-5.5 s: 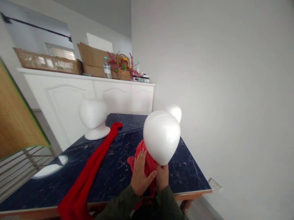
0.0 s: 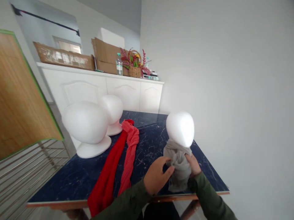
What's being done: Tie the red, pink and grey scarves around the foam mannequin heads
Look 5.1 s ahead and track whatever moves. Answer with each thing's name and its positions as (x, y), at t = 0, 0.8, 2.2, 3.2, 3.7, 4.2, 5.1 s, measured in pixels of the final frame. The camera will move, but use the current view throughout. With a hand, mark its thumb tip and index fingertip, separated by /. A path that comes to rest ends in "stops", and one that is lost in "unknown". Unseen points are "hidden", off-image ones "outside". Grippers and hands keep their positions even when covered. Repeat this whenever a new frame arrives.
grey scarf: (178, 164) (166, 182) (172, 163) (198, 115) (151, 150) (126, 156) (125, 161)
white foam mannequin head: (180, 130) (180, 143) (173, 130) (173, 130) (173, 130) (173, 130) (75, 148)

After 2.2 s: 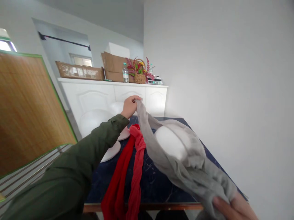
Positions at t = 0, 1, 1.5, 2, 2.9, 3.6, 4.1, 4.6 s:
grey scarf: (181, 168) (205, 117) (159, 154) (135, 160) (135, 165) stops
white foam mannequin head: (170, 145) (170, 145) (170, 145) (170, 145) (101, 152) (82, 161) (69, 167) (69, 167)
left hand: (137, 103)/(140, 100) (157, 75)/(158, 73) (143, 75)/(143, 75) (144, 121)/(147, 122) unknown

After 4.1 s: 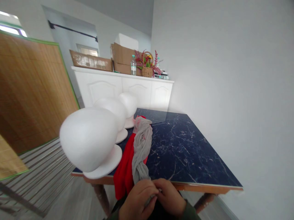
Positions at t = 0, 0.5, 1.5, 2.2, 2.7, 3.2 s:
left hand: (152, 200)/(163, 191) (177, 168)/(176, 159) (177, 169)/(176, 159) (158, 162)/(154, 152) (138, 158)/(136, 155) (138, 154)/(141, 144)
right hand: (155, 190)/(149, 186) (177, 168)/(170, 161) (178, 168)/(171, 160) (176, 166)/(172, 160) (157, 159)/(154, 161) (141, 138)/(134, 150)

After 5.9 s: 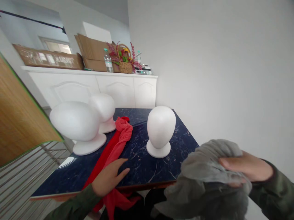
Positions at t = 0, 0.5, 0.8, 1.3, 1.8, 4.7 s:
grey scarf: (207, 180) (165, 166) (163, 156) (185, 143) (184, 157) (152, 158)
left hand: (128, 170)/(129, 160) (136, 148)/(142, 149) (105, 184)/(110, 182) (140, 112)/(140, 113) (144, 149)/(148, 155) (136, 142)/(141, 141)
right hand: (219, 164)/(217, 175) (184, 136)/(195, 151) (191, 114)/(198, 120) (181, 114)/(182, 116) (167, 153)/(164, 148) (165, 151)/(167, 153)

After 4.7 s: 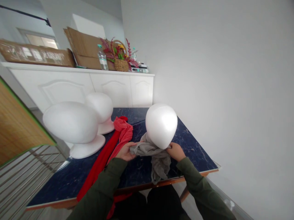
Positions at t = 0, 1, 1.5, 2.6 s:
pink scarf: (123, 137) (123, 137) (123, 137) (133, 150)
grey scarf: (155, 157) (173, 130) (173, 127) (171, 131)
white foam mannequin head: (161, 126) (177, 104) (178, 105) (175, 110)
left hand: (138, 142)/(142, 141) (174, 124)/(171, 117) (170, 123)/(166, 118) (123, 159)/(120, 152)
right hand: (167, 149)/(169, 151) (178, 123)/(177, 116) (175, 125)/(178, 120) (134, 128)/(133, 131)

